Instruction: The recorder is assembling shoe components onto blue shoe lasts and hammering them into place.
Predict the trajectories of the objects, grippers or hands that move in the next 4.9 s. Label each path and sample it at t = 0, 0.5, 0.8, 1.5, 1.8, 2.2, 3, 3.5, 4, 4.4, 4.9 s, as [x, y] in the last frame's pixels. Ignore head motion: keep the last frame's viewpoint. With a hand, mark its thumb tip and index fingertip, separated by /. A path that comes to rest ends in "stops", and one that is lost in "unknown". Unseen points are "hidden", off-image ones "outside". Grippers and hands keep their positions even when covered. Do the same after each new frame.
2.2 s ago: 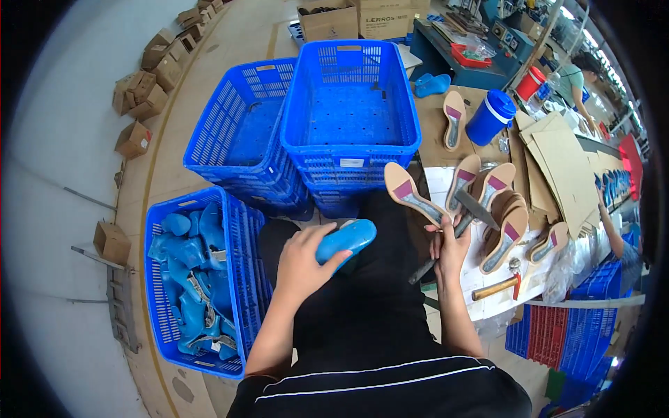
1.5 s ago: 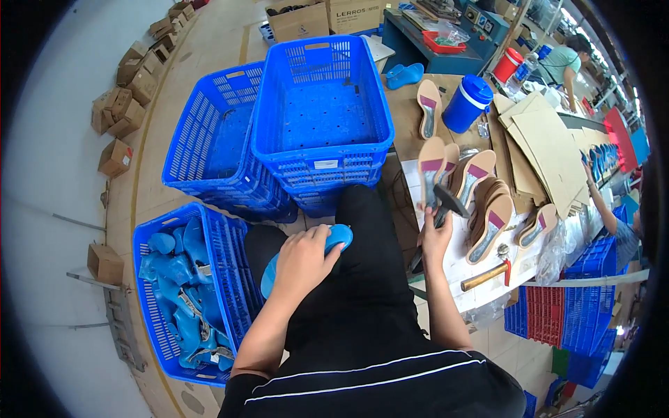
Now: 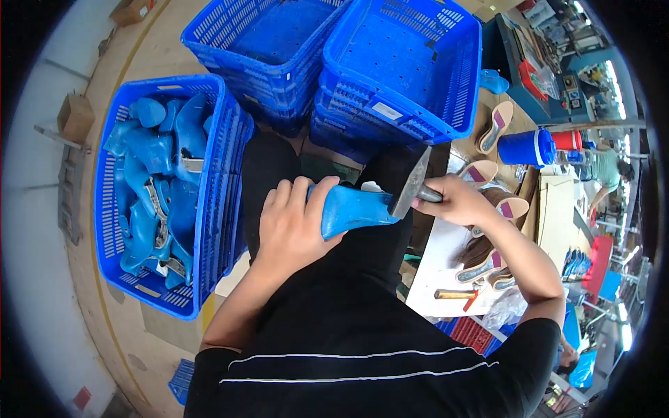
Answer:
blue shoe last: [345, 208] [346, 208] [345, 206] [345, 206] [346, 205] [344, 205] [371, 245] [382, 243] [381, 241] stops
black-handled hammer: [420, 190] [458, 148] [457, 157] [464, 157] [433, 191] [466, 149] [440, 250] [448, 228] [475, 212] [457, 220] [424, 226]
left hand: [336, 227]/[336, 180] [334, 224]/[338, 177] [334, 226]/[338, 178] [334, 226]/[337, 177] [334, 226]/[339, 175] [334, 224]/[337, 175] [372, 289]/[351, 228] [396, 300]/[398, 285] [391, 305]/[388, 288] stops
right hand: [413, 203]/[415, 199] [434, 164]/[434, 170] [435, 167]/[435, 175] [444, 163]/[445, 169] [423, 200]/[422, 201] [442, 167]/[440, 165] [436, 243]/[429, 260] [440, 217]/[436, 228] [448, 209]/[442, 213] [435, 219]/[430, 227] [418, 225]/[416, 228]

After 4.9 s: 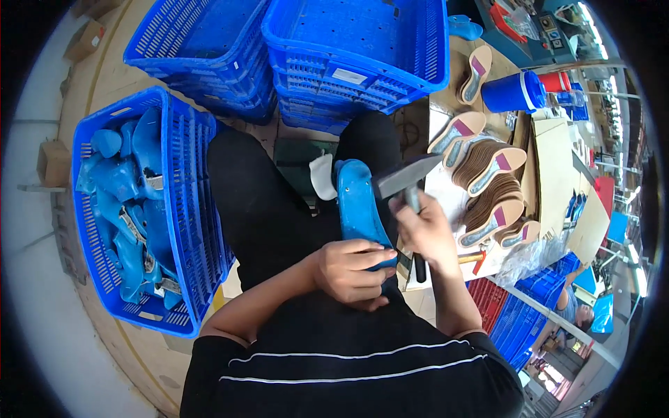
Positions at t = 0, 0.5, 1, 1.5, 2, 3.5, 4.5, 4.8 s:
blue shoe last: [362, 219] [360, 218] [363, 217] [361, 219] [361, 220] [408, 157] [303, 172] [294, 169]
black-handled hammer: [412, 198] [469, 169] [457, 183] [464, 177] [453, 180] [445, 219] stops
tan insole with grey underside: [495, 169] [495, 169] [495, 169] [495, 169] [495, 169] [495, 169] [346, 170] [404, 122]
left hand: [387, 294]/[379, 277] [384, 295]/[374, 278] [382, 294]/[373, 278] [380, 296]/[370, 279] [379, 296]/[370, 281] [381, 187]/[385, 126] [233, 144]/[227, 111] [215, 149]/[225, 138]
right hand: [406, 198]/[403, 202] [440, 172]/[433, 181] [424, 191]/[422, 191] [467, 171]/[446, 199] [450, 181]/[429, 193] [467, 179]/[494, 179] [377, 178]/[365, 162] [418, 198]/[410, 149]

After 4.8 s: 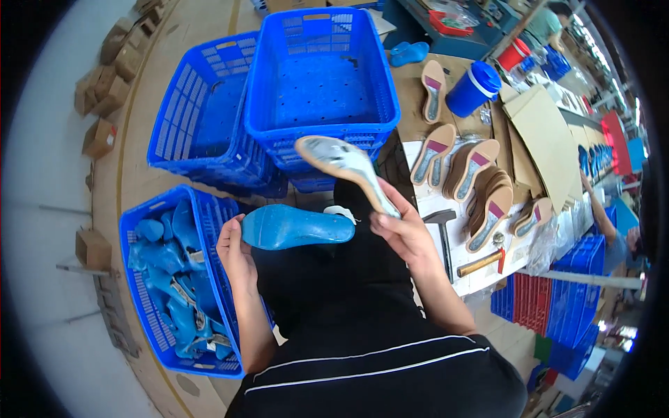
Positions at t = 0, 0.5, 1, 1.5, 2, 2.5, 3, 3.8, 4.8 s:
blue shoe last: [296, 227] [289, 246] [301, 252] [303, 249] [305, 250] [304, 252] [303, 251] [306, 254] [318, 256]
tan insole with grey underside: [348, 170] [309, 221] [295, 239] [296, 238] [302, 237] [301, 239] [300, 237] [302, 242] [314, 244]
left hand: [235, 224]/[241, 215] [220, 241]/[241, 226] [258, 246]/[254, 233] [274, 264]/[261, 224] [278, 273]/[290, 238] [279, 275]/[289, 242] [279, 273]/[290, 240] [285, 281]/[292, 248] [309, 280]/[295, 250]
right hand: [379, 221]/[370, 186] [352, 243]/[351, 225] [339, 246]/[330, 214] [348, 246]/[341, 213] [348, 247]/[341, 213] [351, 247]/[342, 216] [354, 228]/[344, 211] [355, 220]/[342, 213] [356, 211]/[339, 210]

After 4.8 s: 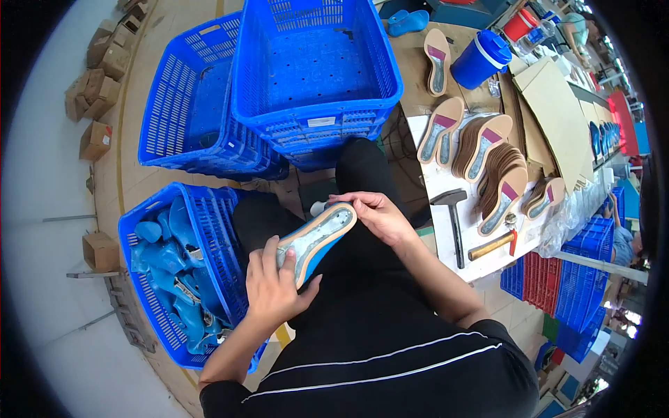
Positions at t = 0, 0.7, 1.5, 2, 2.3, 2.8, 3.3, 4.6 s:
black-handled hammer: [454, 217] [454, 210] [410, 214] [374, 216] [376, 223] [399, 230] [386, 234] [374, 218]
left hand: [311, 277]/[293, 249] [311, 271]/[312, 244] [308, 270]/[314, 239] stops
right hand: [357, 199]/[339, 198] [452, 222]/[463, 217] [408, 230]/[414, 227] [377, 234]/[386, 224] [378, 239]/[387, 227] [384, 242]/[387, 222] [384, 250]/[392, 232] [372, 238]/[381, 220]

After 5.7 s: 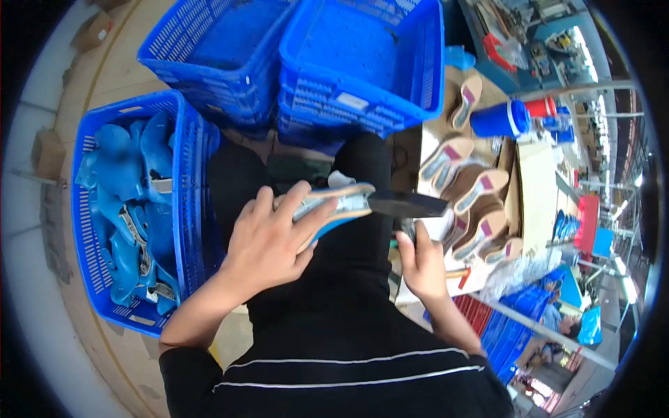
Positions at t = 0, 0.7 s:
black-handled hammer: [409, 223] [434, 227]
tan insole with grey underside: [324, 206] [310, 200]
left hand: [306, 238]/[334, 197] [261, 214]/[255, 180]
right hand: [398, 236]/[404, 235] [427, 222]/[438, 212]

